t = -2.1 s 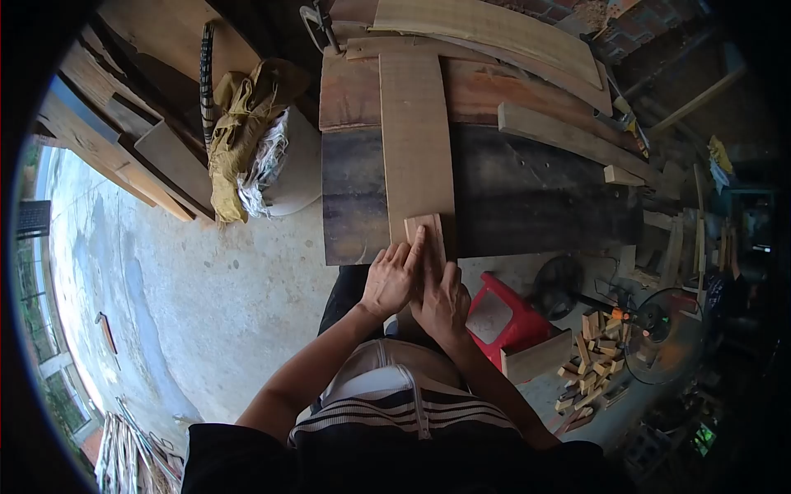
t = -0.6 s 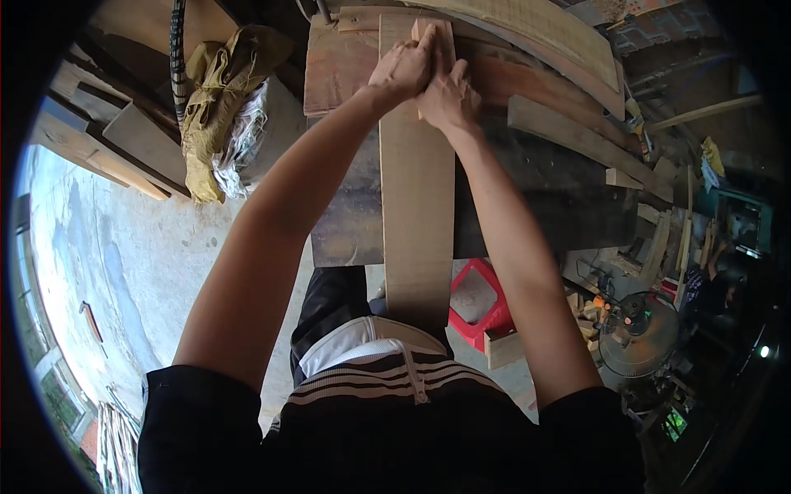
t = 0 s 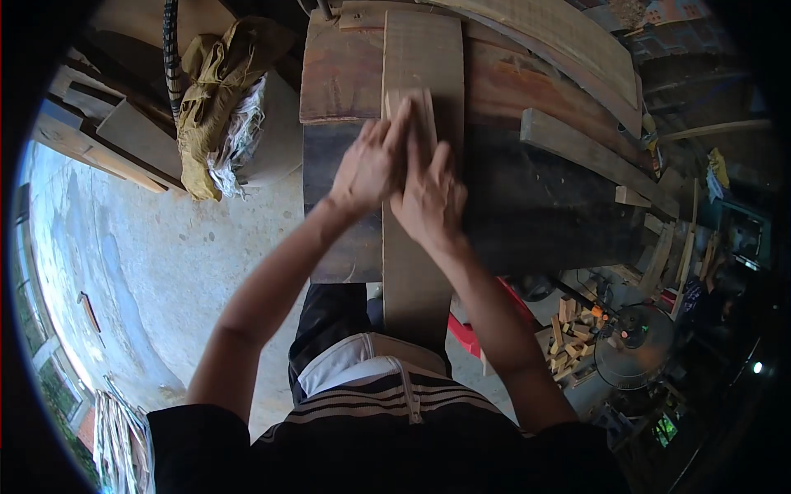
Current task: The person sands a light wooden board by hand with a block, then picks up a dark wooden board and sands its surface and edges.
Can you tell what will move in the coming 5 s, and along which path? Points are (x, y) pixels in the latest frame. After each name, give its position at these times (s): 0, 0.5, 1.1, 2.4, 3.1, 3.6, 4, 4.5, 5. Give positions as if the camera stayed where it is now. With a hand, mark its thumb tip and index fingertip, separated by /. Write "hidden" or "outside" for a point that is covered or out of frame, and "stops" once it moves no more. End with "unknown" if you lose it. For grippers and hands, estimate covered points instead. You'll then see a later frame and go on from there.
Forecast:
wooden sanding block: (413, 133) (410, 172) (432, 49) (443, 246) (454, 95) (418, 189) (417, 70) (405, 215) (413, 108)
left hand: (398, 158)/(403, 98) (392, 197)/(396, 135) (423, 47)/(422, 7) (420, 273)/(434, 219) (440, 93)/(447, 54) (409, 226)/(406, 169) (405, 72)/(417, 35) (393, 249)/(385, 193) (404, 122)/(390, 66)
right hand: (402, 178)/(417, 116) (396, 220)/(416, 158) (414, 73)/(437, 20) (430, 280)/(451, 235) (428, 118)/(463, 64) (412, 235)/(418, 179) (388, 96)/(420, 42) (396, 262)/(407, 206) (394, 155)/(421, 86)

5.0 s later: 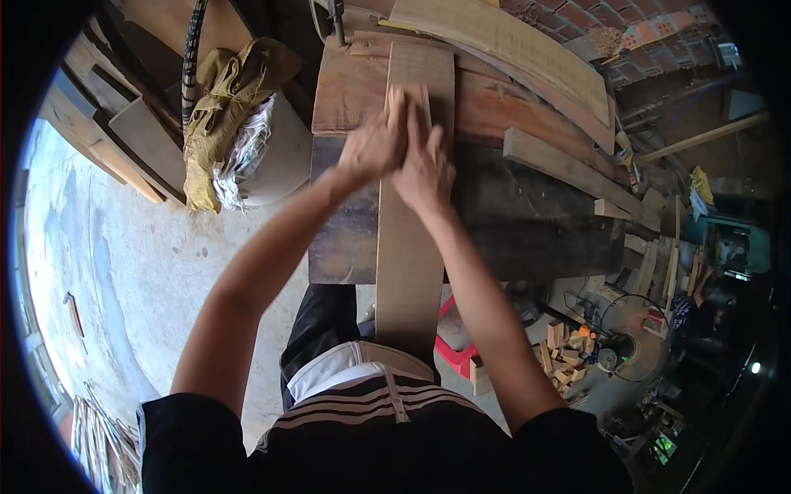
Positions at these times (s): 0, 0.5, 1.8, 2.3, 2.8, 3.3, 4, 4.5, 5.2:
wooden sanding block: (412, 123) (425, 147) (440, 134) (426, 178) (442, 195) (514, 227) (513, 234) stops
long thin wooden board: (413, 191) (413, 191) (413, 191) (413, 191) (413, 191) (413, 191) (425, 200) (448, 254) (414, 196)
left hand: (403, 136)/(393, 87) (419, 161)/(411, 118) (434, 144)/(433, 102) (421, 204)/(413, 153) (380, 218)/(380, 179) unknown
right hand: (393, 163)/(419, 104) (415, 172)/(431, 127) (421, 158)/(449, 111) (416, 211)/(429, 156) (431, 234)/(451, 185) (471, 259)/(501, 237) (439, 343)/(459, 330) (463, 399)/(469, 388) (410, 349)/(419, 331)

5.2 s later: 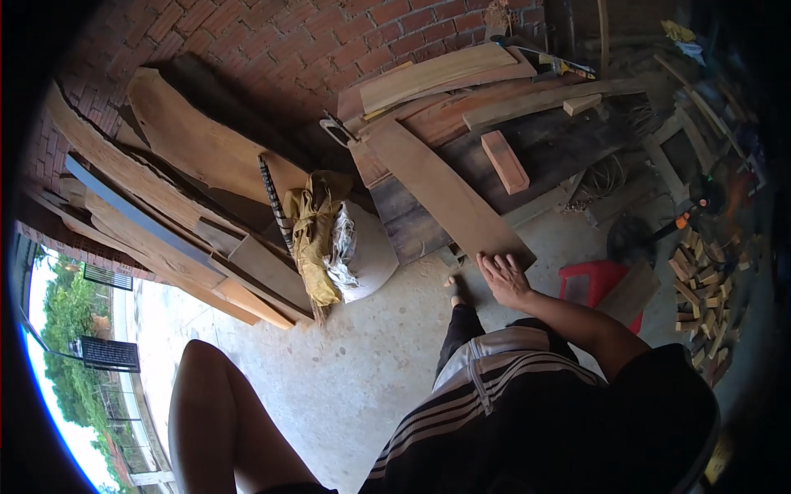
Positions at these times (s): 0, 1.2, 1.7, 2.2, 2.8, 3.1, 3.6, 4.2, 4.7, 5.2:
wooden sanding block: (504, 162) (504, 162) (504, 162) (497, 155) (437, 187) (389, 122) (450, 208) (417, 142) (423, 146) (438, 179)
left hand: outside outside (436, 256)/(446, 252) (432, 245)/(434, 239) (437, 195)/(421, 170) (384, 121)/(376, 111) (452, 216)/(425, 198) (415, 140)/(399, 134) (421, 150)/(401, 135) (437, 189)/(415, 173)
right hand: (493, 282)/(482, 254) (490, 238)/(509, 230) (481, 242)/(498, 237) (494, 177)/(501, 149) (450, 218)/(441, 184) (392, 141)/(386, 114) (458, 234)/(449, 200) (423, 161)/(412, 129) (432, 167)/(420, 135) (445, 206)/(433, 175)

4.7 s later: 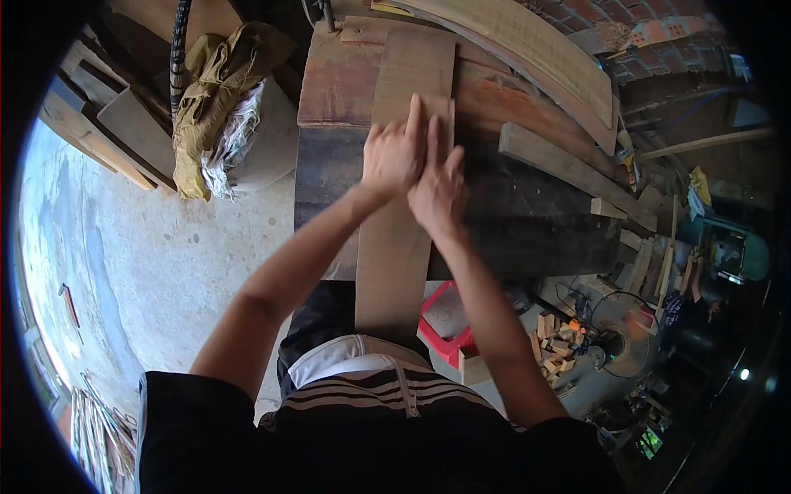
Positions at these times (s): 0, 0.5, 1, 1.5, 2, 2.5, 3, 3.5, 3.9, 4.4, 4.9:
wooden sanding block: (431, 138) (417, 217) (407, 87) (378, 248) (400, 49) (398, 250) (418, 81) (432, 192) (445, 91) (425, 184) (424, 148)
left hand: (423, 138)/(413, 93) (404, 220)/(390, 176) (398, 80)/(385, 48) (369, 261)/(344, 214) (394, 33)/(380, 6) (387, 259)/(366, 216) (417, 71)/(403, 35) (419, 204)/(413, 152) (441, 87)/(429, 46) (412, 197)/(399, 143) (411, 157)/(402, 105)
right hand: (417, 173)/(440, 119) (399, 251)/(416, 207) (388, 115)/(407, 69) (366, 287)/(377, 239) (385, 70)/(403, 22) (381, 286)/(398, 243) (403, 101)/(428, 59) (412, 225)/(441, 180) (428, 114)/(454, 74) (409, 217)/(432, 169) (405, 178)/(434, 132)

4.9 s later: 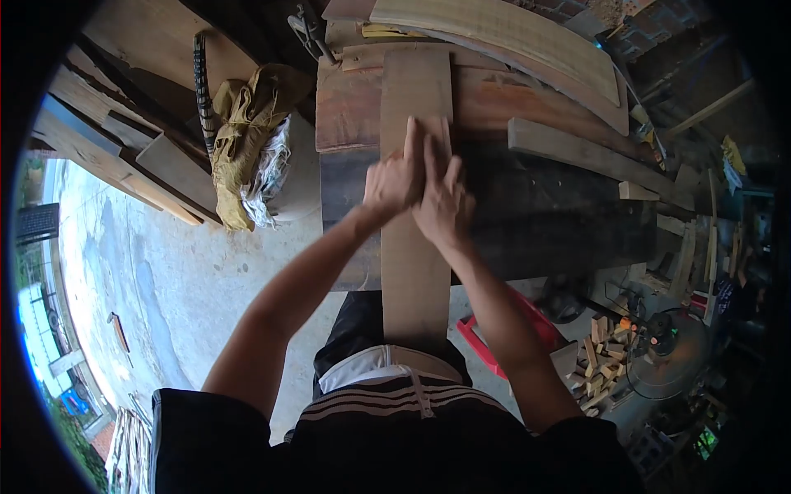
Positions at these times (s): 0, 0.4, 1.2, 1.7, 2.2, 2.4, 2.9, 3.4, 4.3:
wooden sanding block: (431, 156) (410, 178) (457, 275) (543, 236) (543, 236) (543, 236) (543, 236) (543, 236) (438, 274)
long thin wooden board: (415, 188) (415, 188) (415, 188) (422, 194) (361, 328) (383, 369) (452, 232) (424, 200) (425, 193)
left hand: (419, 165)/(403, 119) (398, 192)/(378, 147) (416, 288)/(398, 246) (404, 241)/(375, 223) (319, 385)/(321, 374) (332, 410)/(343, 400) (453, 335)/(477, 322) (406, 294)/(398, 259) (438, 293)/(425, 253)
right hand: (417, 186)/(434, 138) (401, 211)/(406, 159) (444, 306)/(457, 271) (483, 278)/(509, 253) (430, 383)/(436, 387) (443, 398)/(460, 392) (471, 283)/(482, 275) (435, 243)/(454, 244) (429, 313)/(449, 281)

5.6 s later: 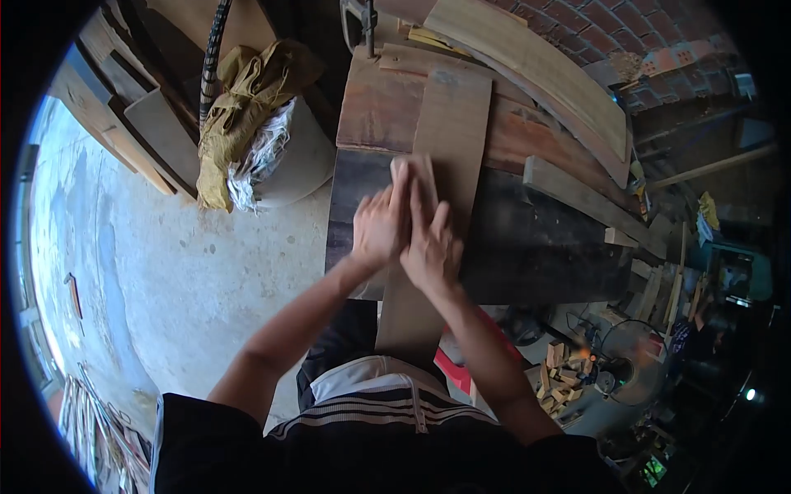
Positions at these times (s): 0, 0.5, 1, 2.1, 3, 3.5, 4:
wooden sanding block: (417, 195) (435, 164) (469, 154) (481, 105) (455, 94) (420, 273) (435, 92)
left hand: (408, 212)/(399, 163) (428, 179)/(421, 127) (462, 159)/(467, 115) (482, 103)/(486, 66) (454, 88)/(453, 59) (414, 302)/(408, 253) (432, 91)/(427, 57)
right hand: (406, 232)/(419, 182) (422, 195)/(443, 151) (454, 176)/(480, 133) (468, 120)/(493, 79) (434, 109)/(457, 72) (418, 306)/(424, 267) (424, 109)/(439, 72)

